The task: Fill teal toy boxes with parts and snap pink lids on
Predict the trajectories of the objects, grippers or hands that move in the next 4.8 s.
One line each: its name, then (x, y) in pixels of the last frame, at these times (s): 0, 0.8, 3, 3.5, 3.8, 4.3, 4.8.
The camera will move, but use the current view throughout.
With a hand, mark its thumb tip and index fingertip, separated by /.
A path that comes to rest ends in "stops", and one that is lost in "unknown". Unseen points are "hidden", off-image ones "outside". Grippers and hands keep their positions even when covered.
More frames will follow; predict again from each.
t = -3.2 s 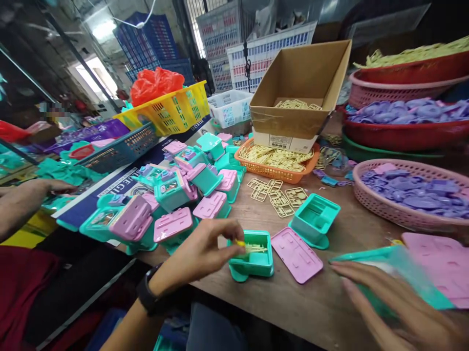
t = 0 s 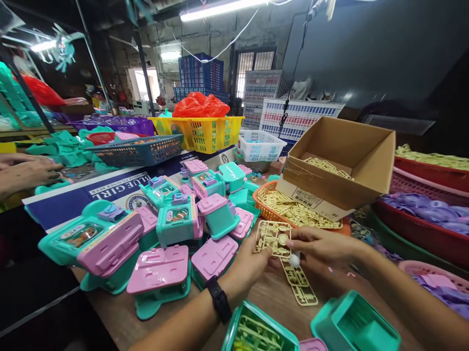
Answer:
yellow plastic part frames: (274, 238) (268, 238) outside stops
yellow plastic part frames: hidden hidden (303, 255) (303, 255) (293, 246) (277, 232) (276, 215)
left hand: (282, 251)/(276, 235) (279, 250)/(274, 239) (290, 286)/(299, 289) (299, 262)/(291, 248) (292, 250)/(295, 252) (271, 235)/(272, 234) (274, 222)/(271, 218)
right hand: (286, 246)/(292, 254) (290, 198)/(289, 203) outside (343, 252)/(334, 255) (279, 208)/(282, 213) (269, 205)/(274, 205) (281, 204)/(281, 218)

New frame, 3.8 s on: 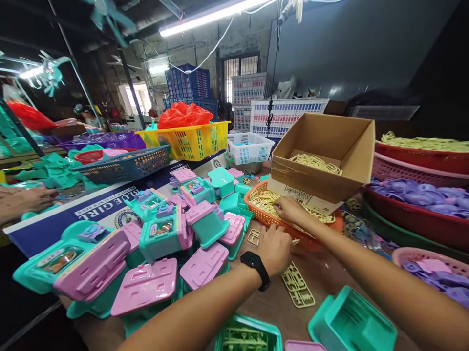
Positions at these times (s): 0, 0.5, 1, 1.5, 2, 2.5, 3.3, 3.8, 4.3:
teal toy box: (355, 324) (355, 324) (355, 324) (355, 324) (355, 324) (355, 324) (355, 324) (335, 321) (333, 307)
yellow plastic part frames: (283, 247) (266, 234) (264, 217) (268, 231) (266, 228) (312, 250) (380, 280) (347, 300) (335, 295)
left hand: (284, 251)/(288, 252) (261, 238)/(261, 237) (263, 224)/(258, 221) (263, 231)/(258, 221) (260, 231)/(257, 222) (302, 245)/(300, 250) (378, 335)/(370, 303) (308, 293)/(318, 306) (345, 322)/(336, 282)
right hand: (271, 209)/(274, 213) (262, 206)/(267, 206) (269, 205)/(273, 219) (299, 215)/(300, 214) (307, 206)/(313, 212) (342, 273)/(340, 265) (407, 321)/(403, 303) (376, 314)/(371, 313) (438, 331)/(404, 309)

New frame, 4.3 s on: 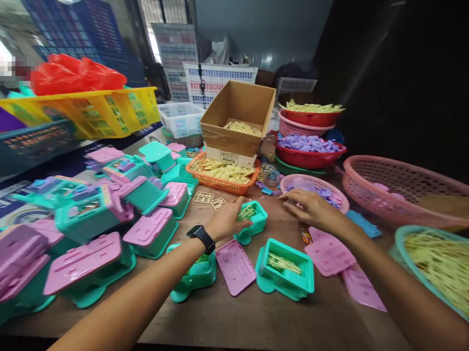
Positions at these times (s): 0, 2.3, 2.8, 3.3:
teal toy box: (251, 220) (243, 214) stops
small orange toy piece: hidden hidden (246, 215) (183, 271)
small colorful toy pieces: hidden (348, 223) (343, 227) (261, 217)
right hand: (286, 207)/(277, 205) (345, 223)/(342, 224) (345, 220)/(342, 221) (265, 214)/(269, 209)

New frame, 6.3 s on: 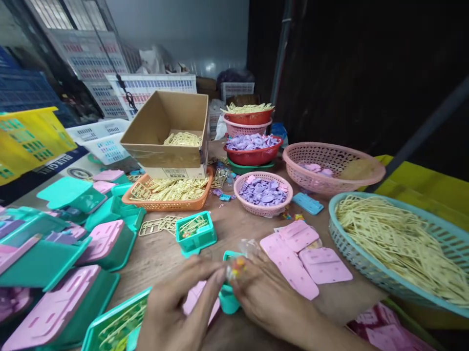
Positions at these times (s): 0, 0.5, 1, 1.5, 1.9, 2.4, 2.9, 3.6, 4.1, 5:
small clear sticker packet: hidden hidden hidden hidden hidden hidden (266, 231) (253, 266) (249, 272) (251, 270)
left hand: (224, 277)/(233, 271) (274, 221)/(279, 230) (258, 207)/(258, 212) (241, 196)/(243, 199) (246, 201)/(247, 203) (257, 207)/(259, 204) (263, 238)/(255, 242) (250, 273)/(245, 275) (232, 280)/(236, 283) (234, 243)/(231, 254)
right hand: (233, 283)/(228, 282) (239, 291)/(235, 288) (321, 277)/(306, 281) (286, 223)/(277, 222) (272, 218)/(269, 221) (274, 218)/(279, 224) (279, 234)/(276, 234) (268, 222)/(269, 224) (270, 217)/(271, 223) (259, 227)/(258, 226)

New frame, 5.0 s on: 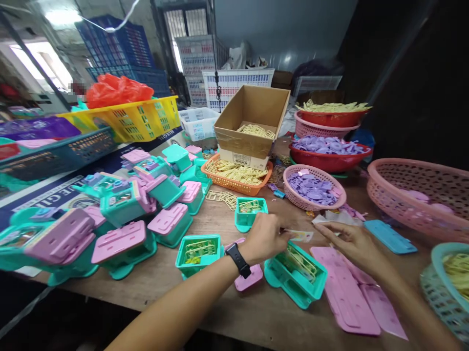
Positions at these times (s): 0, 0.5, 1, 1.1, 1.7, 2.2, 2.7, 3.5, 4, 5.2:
teal toy box: (199, 255) (199, 255) (199, 255) (199, 255) (199, 255) (199, 255) (195, 265) (190, 264) (161, 275) (180, 271)
pink lid: (248, 272) (248, 272) (248, 272) (248, 272) (248, 272) (248, 272) (248, 272) (213, 248) (188, 276) (192, 247)
small clear sticker packet: (299, 235) (248, 196) (251, 202) (253, 204) (249, 205) stops
small clear sticker packet: hidden hidden hidden hidden (323, 210) (199, 239) (206, 246) (195, 250) (195, 250) hidden
left hand: (288, 233)/(283, 240) (244, 197)/(244, 200) (241, 203)/(246, 203) (241, 206)/(247, 205) (240, 202)/(244, 204) (185, 221)/(188, 230) (194, 250)/(193, 248) (178, 250)/(183, 239) (207, 310)/(202, 260) (173, 278)/(173, 260)

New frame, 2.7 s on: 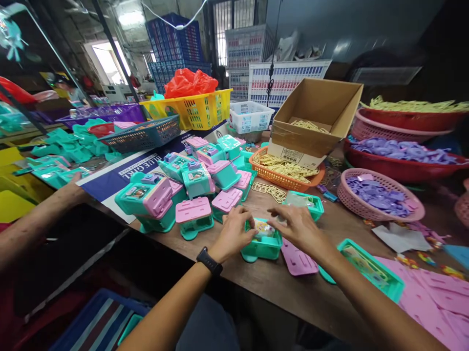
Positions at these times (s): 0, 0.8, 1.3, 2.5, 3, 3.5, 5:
teal toy box: (262, 243) (254, 241) (244, 241) (249, 244) (253, 248) (253, 247) (248, 250)
pink lid: (298, 257) (284, 230) (282, 244) (260, 226) (254, 231) (252, 231) (249, 232)
small clear sticker packet: (263, 230) (252, 231) (252, 231) hidden hidden hidden hidden
left hand: (254, 231)/(254, 228) (241, 227)/(242, 219) (293, 279)/(288, 237) (244, 248)/(240, 234) (240, 236)/(239, 229) (241, 237)/(239, 225) (244, 250)/(243, 226)
right hand: (271, 221)/(267, 216) (284, 229)/(276, 222) unknown

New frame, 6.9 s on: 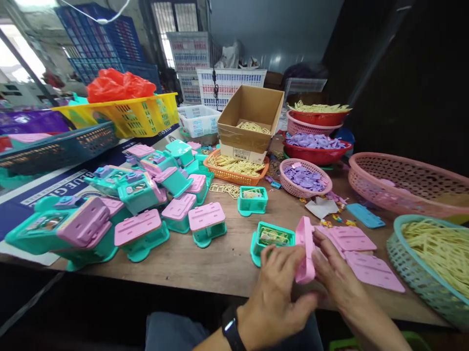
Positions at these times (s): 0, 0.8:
pink lid: (305, 250) (278, 238)
left hand: (319, 293)/(311, 252) (258, 233)/(262, 230)
right hand: (311, 248)/(306, 227) (276, 245)/(268, 222)

